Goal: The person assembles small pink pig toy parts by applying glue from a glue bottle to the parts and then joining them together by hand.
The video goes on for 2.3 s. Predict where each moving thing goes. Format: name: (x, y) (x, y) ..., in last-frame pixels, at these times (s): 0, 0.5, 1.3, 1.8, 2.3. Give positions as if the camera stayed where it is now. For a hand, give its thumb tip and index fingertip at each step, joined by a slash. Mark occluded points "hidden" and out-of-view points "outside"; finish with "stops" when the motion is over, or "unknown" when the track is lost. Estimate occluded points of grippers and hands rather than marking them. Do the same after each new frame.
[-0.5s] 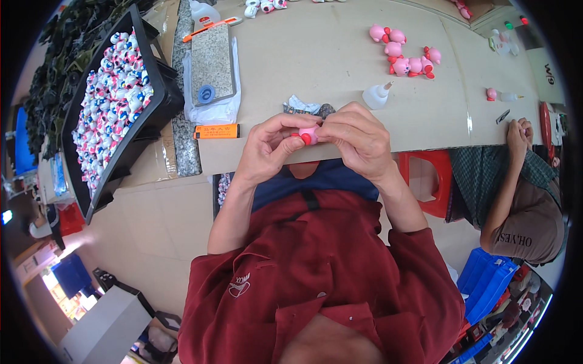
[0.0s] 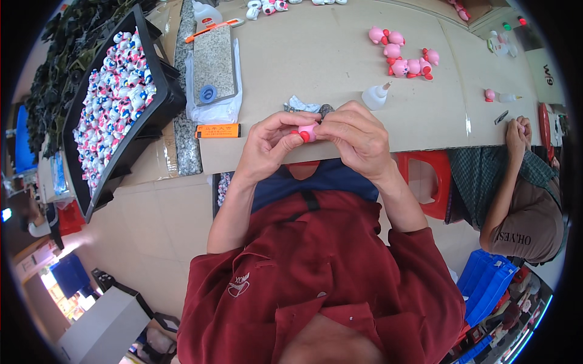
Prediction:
pink toy figure with red feet: (307, 133) (300, 124) stops
left hand: (303, 135)/(311, 121) (295, 127)/(302, 110) unknown
right hand: (326, 133)/(322, 129) (316, 122)/(314, 119) (312, 116)/(311, 113) (312, 116)/(311, 113) unknown

